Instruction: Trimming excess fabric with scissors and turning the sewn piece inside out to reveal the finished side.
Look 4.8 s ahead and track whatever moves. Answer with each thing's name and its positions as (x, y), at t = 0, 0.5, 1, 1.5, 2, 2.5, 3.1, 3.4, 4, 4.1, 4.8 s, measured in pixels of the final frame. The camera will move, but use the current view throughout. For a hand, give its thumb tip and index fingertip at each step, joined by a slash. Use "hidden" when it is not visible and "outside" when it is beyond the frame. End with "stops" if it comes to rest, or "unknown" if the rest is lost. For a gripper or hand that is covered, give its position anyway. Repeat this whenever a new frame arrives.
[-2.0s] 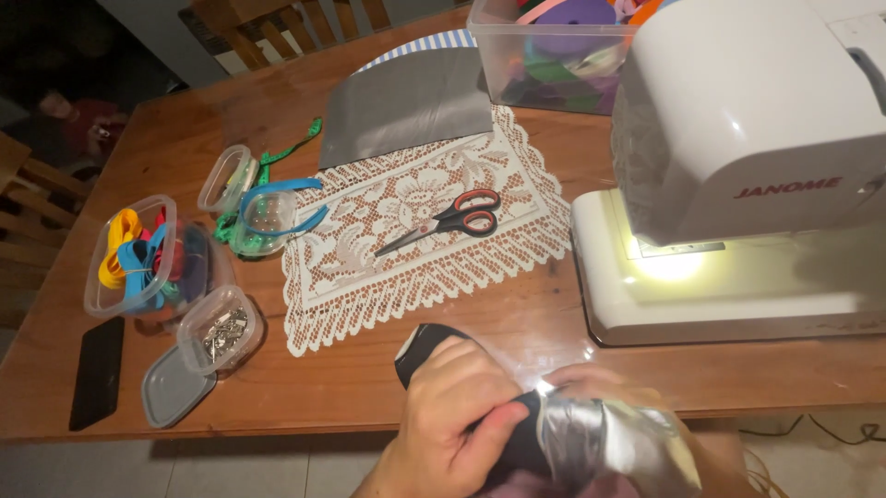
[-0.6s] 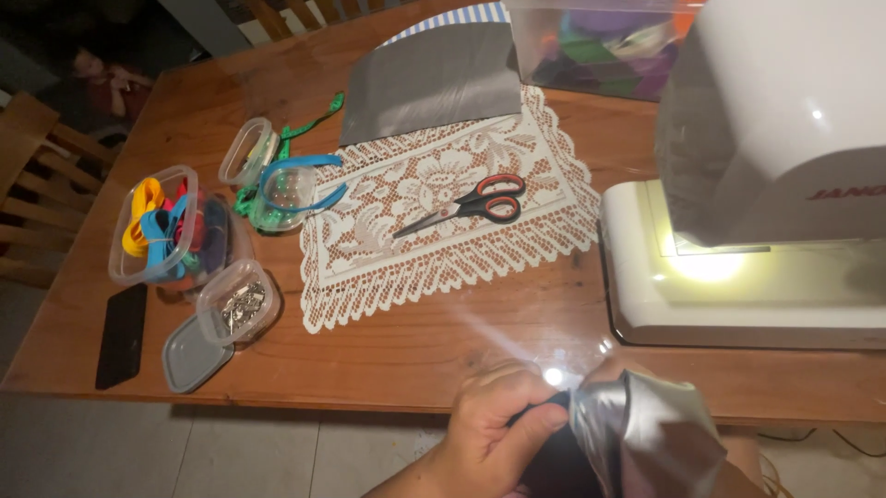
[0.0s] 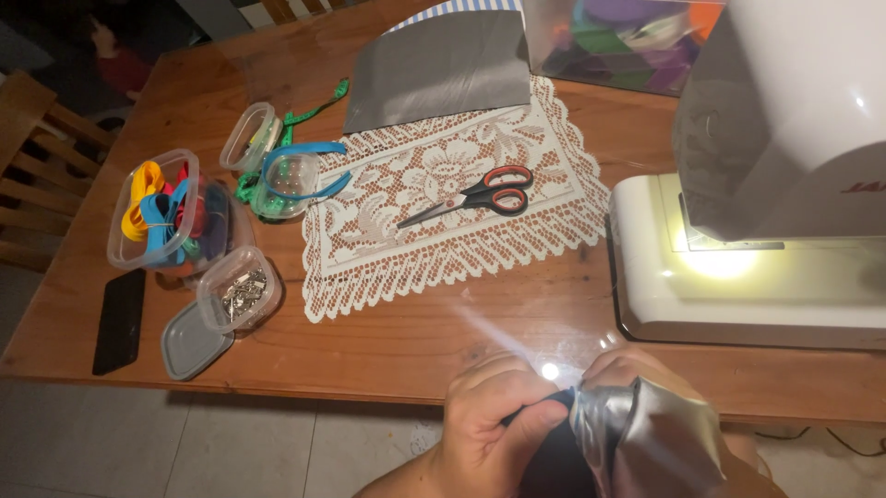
black and silver sewn fabric piece: (598, 436) (594, 439) (608, 436) (609, 436) (607, 418) (536, 301) (550, 294) (551, 308) (546, 314) (545, 318) (554, 319)
left hand: (556, 409)/(563, 406) (565, 417)/(571, 396) (575, 421)/(584, 401) (568, 410)/(576, 401) (551, 373)/(559, 364) (521, 346)/(536, 313) (539, 350)/(546, 320) (547, 350)/(553, 345) (549, 353)/(547, 330) (551, 355)/(545, 334) (546, 354)/(555, 334)
right hand: (589, 391)/(589, 416) (616, 411)/(601, 417) (642, 405)/(615, 395) (632, 399)/(606, 383) (658, 445)/(579, 344) (568, 379)/(560, 306) (604, 344)/(579, 325) (601, 322)/(609, 303) (591, 338)/(634, 334) (588, 344)/(622, 329) (599, 348)/(619, 330)

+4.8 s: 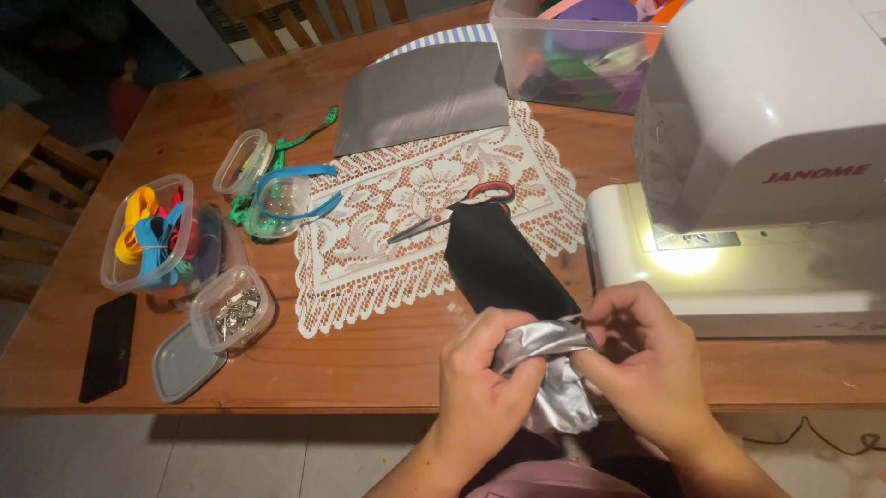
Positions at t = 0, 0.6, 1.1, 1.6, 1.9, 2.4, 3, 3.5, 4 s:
black and silver sewn fabric piece: (534, 321) (517, 301) (502, 329) (494, 343) (522, 337) (547, 316) (521, 307) (550, 319) (571, 343)
left hand: (528, 353)/(536, 333) (540, 345)/(540, 332) (570, 375)/(557, 357) (582, 404)/(579, 386) (593, 420)/(594, 390) (605, 407)/(613, 381) (595, 392)/(587, 367) (619, 427)/(614, 398) (633, 461)/(665, 448)
right hand: (578, 347)/(594, 328) (560, 345)/(548, 326) (571, 337)/(570, 353) (560, 386)/(539, 337) (572, 392)/(546, 344) (603, 360)/(613, 289) (568, 399)/(574, 343) (593, 413)/(609, 293) (561, 464)/(564, 396)

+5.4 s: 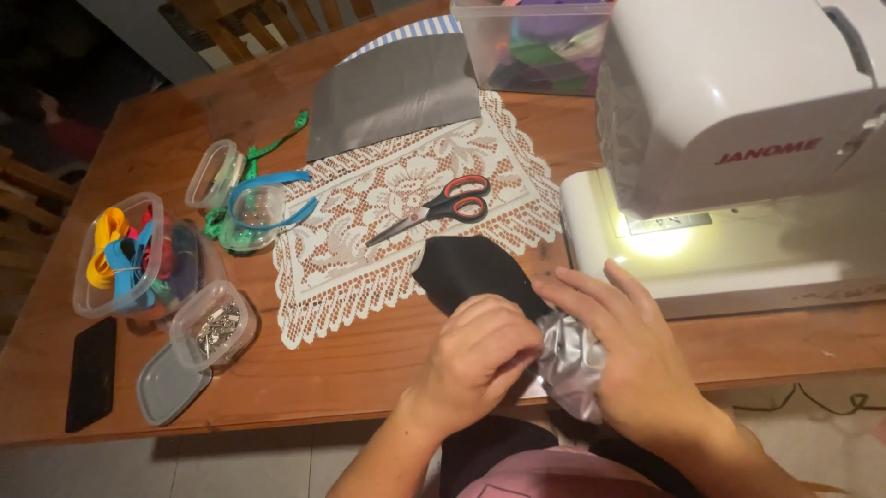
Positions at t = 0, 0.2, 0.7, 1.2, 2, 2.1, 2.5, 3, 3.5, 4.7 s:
black and silver sewn fabric piece: (543, 315) (535, 308) (518, 306) (518, 308) (513, 286) (508, 289) (495, 291) (498, 302) (500, 312) (494, 298)
left hand: (533, 343)/(537, 345) (593, 408)/(540, 360) (522, 323)/(510, 338) (562, 426)/(550, 406) (510, 372)/(489, 354) (520, 365)/(506, 357) (490, 351)/(502, 340) (488, 363)/(493, 362) (482, 375)/(489, 375) (481, 363)/(488, 363)
right hand: (558, 353)/(543, 291) (553, 334)/(547, 285) (552, 359)/(579, 367) (551, 356)/(556, 337) (550, 321)/(583, 345) (545, 322)/(576, 349) (548, 343)/(548, 347) (546, 370)/(546, 368) (552, 346)/(547, 353) (538, 353)/(522, 331)

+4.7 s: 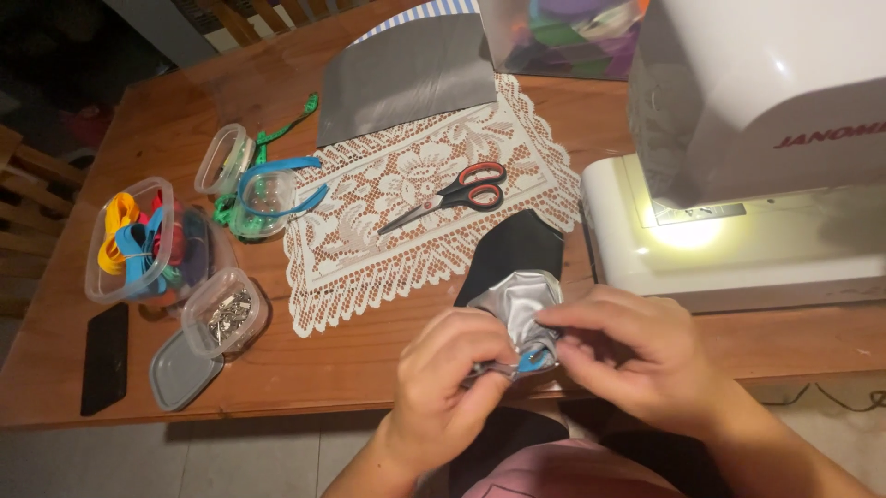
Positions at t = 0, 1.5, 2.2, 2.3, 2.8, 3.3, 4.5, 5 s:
black and silver sewn fabric piece: (515, 290) (521, 302) (402, 301) (390, 295) (306, 306) (351, 287) (424, 321) (419, 317)
scissors with red and black handles: (447, 198) (447, 198) (447, 198) (440, 194) (413, 213) (446, 337) (476, 300) (517, 279)
left hand: (502, 357)/(509, 357) (561, 385)/(537, 359) (362, 346)/(362, 337) (364, 342)/(364, 337) (316, 334)/(312, 332) (381, 314)/(383, 305) (456, 262)/(431, 281) (410, 254)/(400, 281)
right hand: (559, 347)/(543, 325) (574, 356)/(578, 372) (472, 254)/(477, 242) (448, 227)/(443, 215) (429, 224)/(430, 215) (467, 355)/(472, 351) (473, 309)/(477, 307) (514, 286)/(498, 259)

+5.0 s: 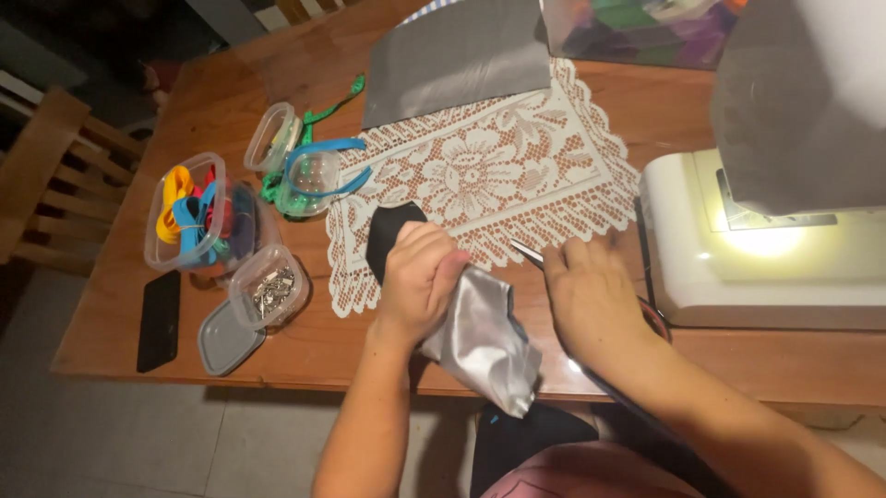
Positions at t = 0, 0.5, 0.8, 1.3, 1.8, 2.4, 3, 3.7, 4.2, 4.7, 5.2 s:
black and silver sewn fabric piece: (468, 315) (446, 376) (466, 344) (479, 316) (496, 305) (524, 306) (543, 303) (535, 323) (539, 323) (538, 334) (523, 321)
scissors with red and black handles: (568, 281) (587, 295) stops
left hand: (463, 251)/(449, 277) (390, 287)/(437, 313) (423, 240)/(443, 285) (459, 340)/(449, 299) (499, 340)/(504, 333) (546, 330)/(544, 329) (562, 339)/(567, 339) (581, 372)/(584, 368) (577, 375)/(568, 357) (583, 399)/(565, 367) (586, 383)/(578, 383)
right hand: (563, 287)/(547, 259) (488, 370)/(497, 352) (487, 326)/(495, 342) (495, 341)/(500, 338) (528, 354)/(540, 320) (591, 358)/(572, 343) (577, 365)/(583, 352) (596, 400)/(589, 417) (571, 437)/(578, 428) (577, 429)/(594, 417) (595, 407)/(578, 399)

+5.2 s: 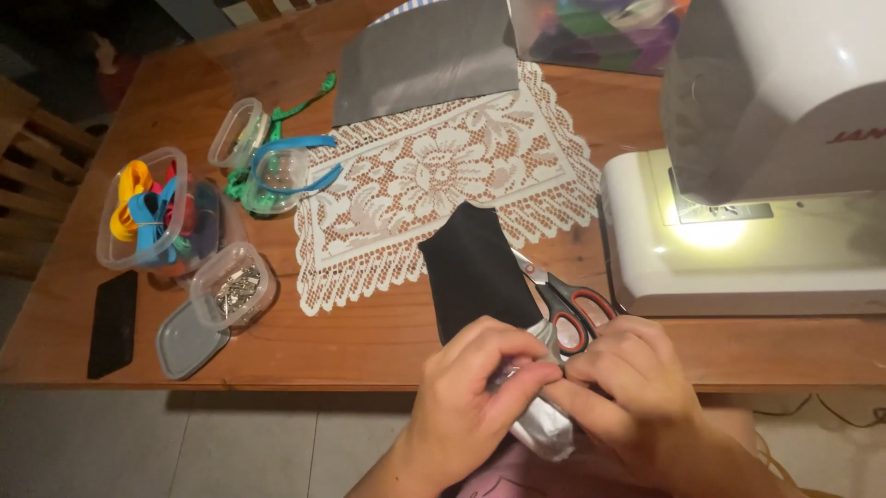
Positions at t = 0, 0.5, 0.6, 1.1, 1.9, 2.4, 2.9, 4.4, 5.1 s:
black and silver sewn fabric piece: (493, 307) (526, 302) (527, 305) (505, 303) (500, 303) (495, 304) (490, 306) (432, 303) (455, 294)
left hand: (552, 363)/(545, 363) (545, 350)/(524, 337) (530, 337)/(508, 312) (497, 313)/(500, 317) (497, 320)/(500, 323) (476, 323)/(485, 326) (467, 312)/(481, 324) (399, 304)/(397, 275) (445, 300)/(460, 270)
right hand: (562, 388)/(546, 382) (570, 361)/(554, 307) (578, 357)/(556, 304) (582, 356)/(544, 335) (564, 338)/(560, 340) (555, 337)/(552, 338) (529, 361)/(524, 347) (486, 323)/(477, 331) (478, 325)/(472, 333)

